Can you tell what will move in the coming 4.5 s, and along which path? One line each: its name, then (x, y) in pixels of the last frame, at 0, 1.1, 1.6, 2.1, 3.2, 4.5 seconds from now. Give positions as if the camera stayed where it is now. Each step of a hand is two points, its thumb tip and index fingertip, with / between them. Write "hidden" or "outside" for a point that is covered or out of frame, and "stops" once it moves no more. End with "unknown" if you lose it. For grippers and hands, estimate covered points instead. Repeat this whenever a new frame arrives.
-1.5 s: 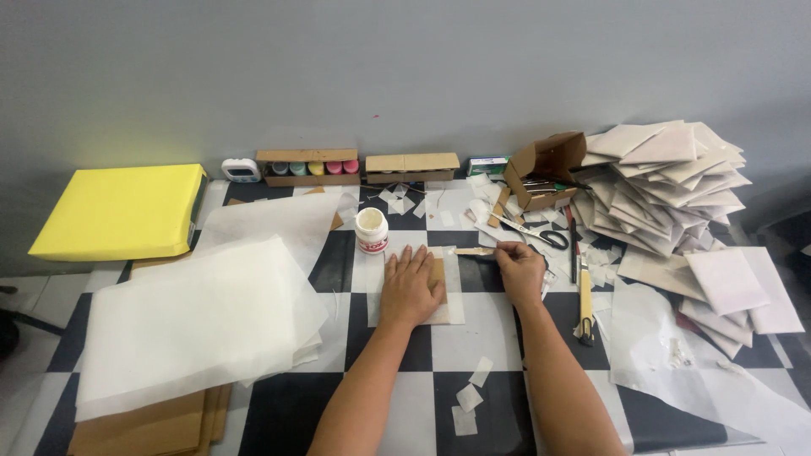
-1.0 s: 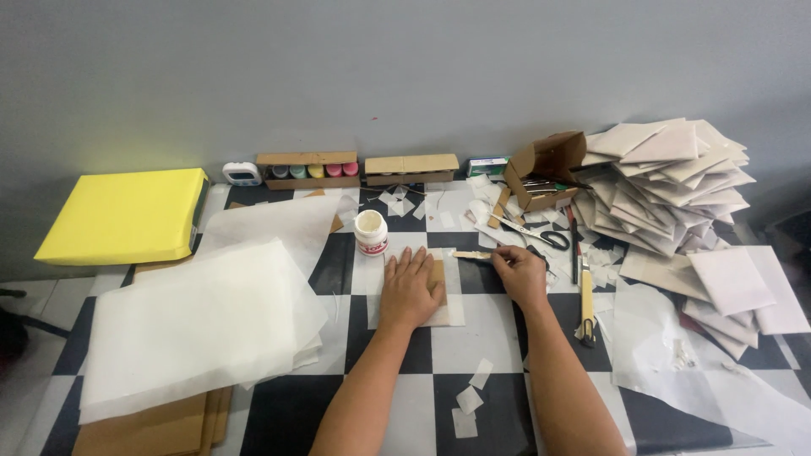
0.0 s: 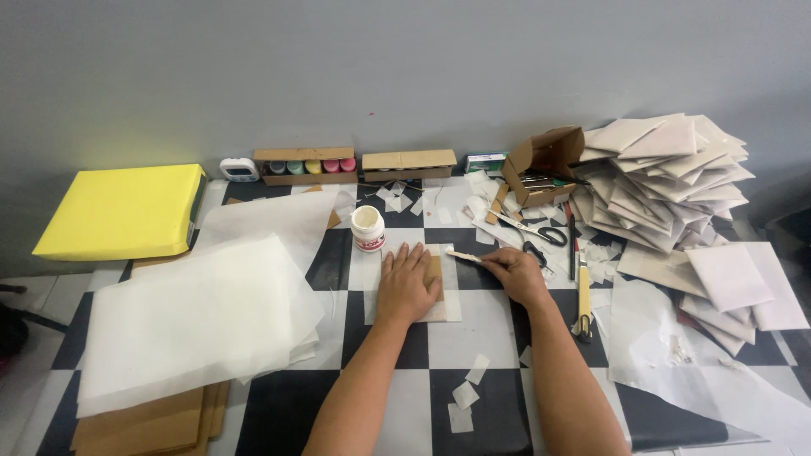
wooden glue spreader stick: (469, 257) (470, 252) (469, 267) (467, 274) (469, 275) (469, 251)
right hand: (483, 264)/(480, 258) (481, 255)/(478, 252) (484, 271)/(481, 266) (482, 280)/(480, 274) (484, 288)/(481, 279) (482, 258)/(480, 254)

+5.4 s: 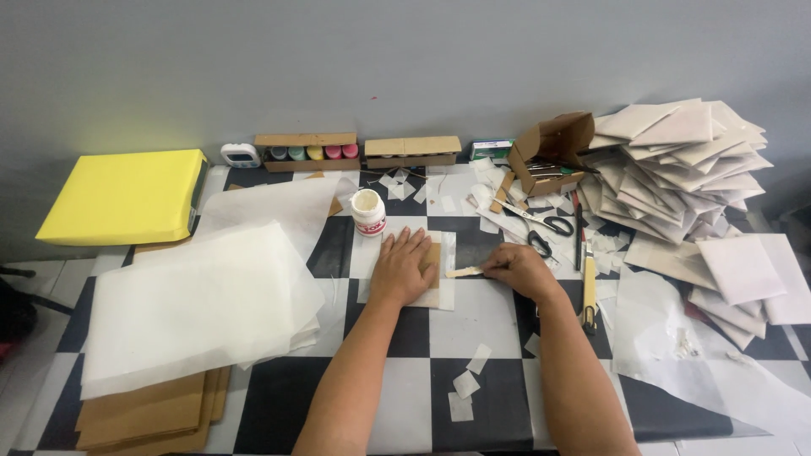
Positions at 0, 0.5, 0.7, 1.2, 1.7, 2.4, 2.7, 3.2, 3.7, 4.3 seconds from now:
wooden glue spreader stick: (469, 271) (470, 275) (470, 266) (471, 270) (477, 262) (464, 244) (460, 252) (469, 247) (456, 247) (465, 236)
white glue jar with red label: (369, 213) (369, 213) (369, 213) (369, 213) (369, 213) (418, 229) (443, 242) (420, 231) (440, 234) (398, 212)
left hand: (434, 267)/(429, 240) (433, 267)/(429, 241) (434, 267)/(430, 240) (433, 266)/(429, 239) (423, 248)/(417, 233) (412, 234)/(415, 212) (436, 248)/(447, 229) (412, 241)/(415, 215) (435, 238)/(438, 222) (416, 227)/(384, 201)
right hand: (484, 275)/(482, 268) (487, 283)/(483, 274) (486, 276)/(483, 268) (487, 277)/(484, 268) (494, 264)/(489, 260) (474, 248)/(468, 244) (464, 256)/(459, 255) (488, 247)/(484, 243) (462, 256)/(456, 250) (486, 240)/(481, 235)

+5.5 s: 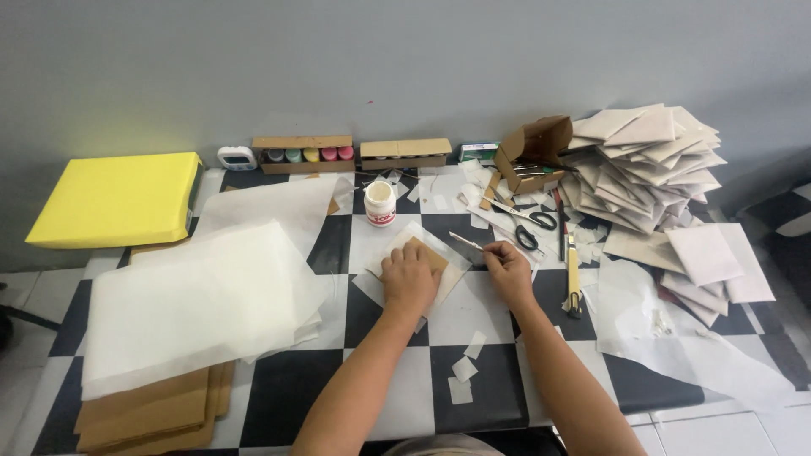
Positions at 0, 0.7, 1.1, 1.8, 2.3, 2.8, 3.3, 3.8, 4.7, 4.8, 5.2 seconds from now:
wooden glue spreader stick: (469, 242) (462, 257) (475, 260) (459, 253) (467, 259) (473, 263) (473, 262) (477, 255) (475, 257) (471, 257) (479, 263)
right hand: (488, 255)/(484, 250) (481, 270)/(475, 262) (499, 273)/(489, 264) (478, 269)/(468, 258) (490, 276)/(480, 267) (501, 280)/(488, 271) (499, 279)/(488, 271) (500, 272)/(492, 264) (496, 271)/(489, 263) (491, 270)/(483, 263) (503, 278)/(496, 270)

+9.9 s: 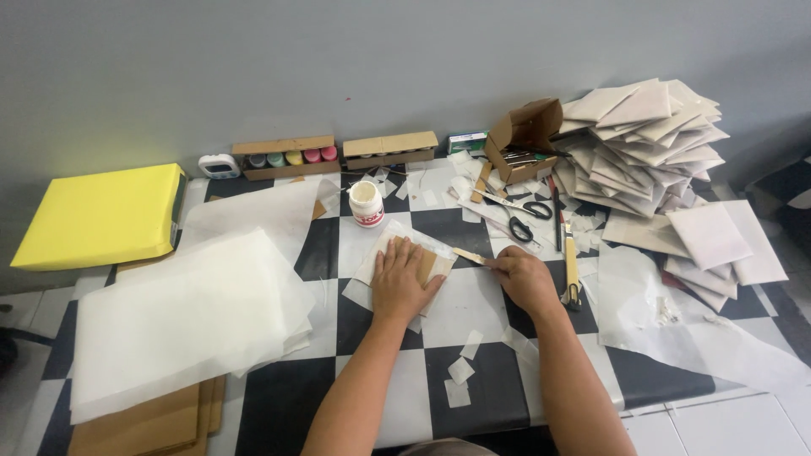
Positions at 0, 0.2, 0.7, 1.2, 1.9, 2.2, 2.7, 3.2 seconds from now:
wooden glue spreader stick: (473, 256) (461, 258) (457, 251) (476, 262) (395, 191) (364, 188) (348, 188) (348, 188)
cardboard square on white wrapping paper: (403, 271) (403, 271) (403, 271) (403, 271) (399, 277) (387, 275) (387, 274) (386, 268)
left hand: (444, 275)/(420, 247) (444, 276)/(420, 248) (444, 275)/(420, 247) (443, 277)/(420, 248) (430, 286)/(410, 251) (418, 288)/(403, 252) (416, 284)/(400, 249) (412, 275)/(392, 244)
right hand: (497, 273)/(487, 265) (483, 275)/(475, 267) (479, 268)/(469, 260) (499, 276)/(489, 268) (415, 196)/(411, 187) (370, 198)/(365, 171) (490, 220)/(497, 212) (481, 220)/(505, 203)

